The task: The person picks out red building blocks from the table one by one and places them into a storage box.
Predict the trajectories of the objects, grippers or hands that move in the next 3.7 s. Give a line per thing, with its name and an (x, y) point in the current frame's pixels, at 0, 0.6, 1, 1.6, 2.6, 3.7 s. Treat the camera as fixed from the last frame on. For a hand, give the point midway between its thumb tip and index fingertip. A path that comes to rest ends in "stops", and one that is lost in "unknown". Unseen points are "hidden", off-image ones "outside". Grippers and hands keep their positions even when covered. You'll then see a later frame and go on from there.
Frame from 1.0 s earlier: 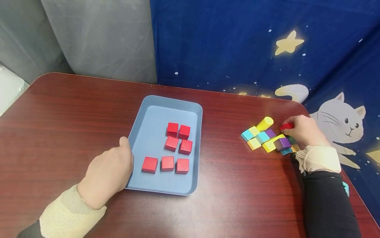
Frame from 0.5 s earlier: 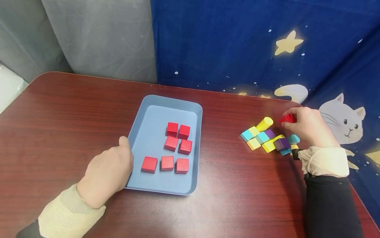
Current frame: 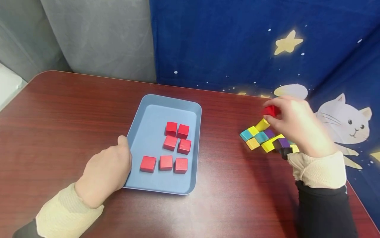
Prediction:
red cube block: (270, 112) (220, 118) (195, 126) (164, 135) (155, 142) (155, 140)
right hand: (262, 113) (211, 120) (187, 129) (156, 135) (151, 145) (149, 136)

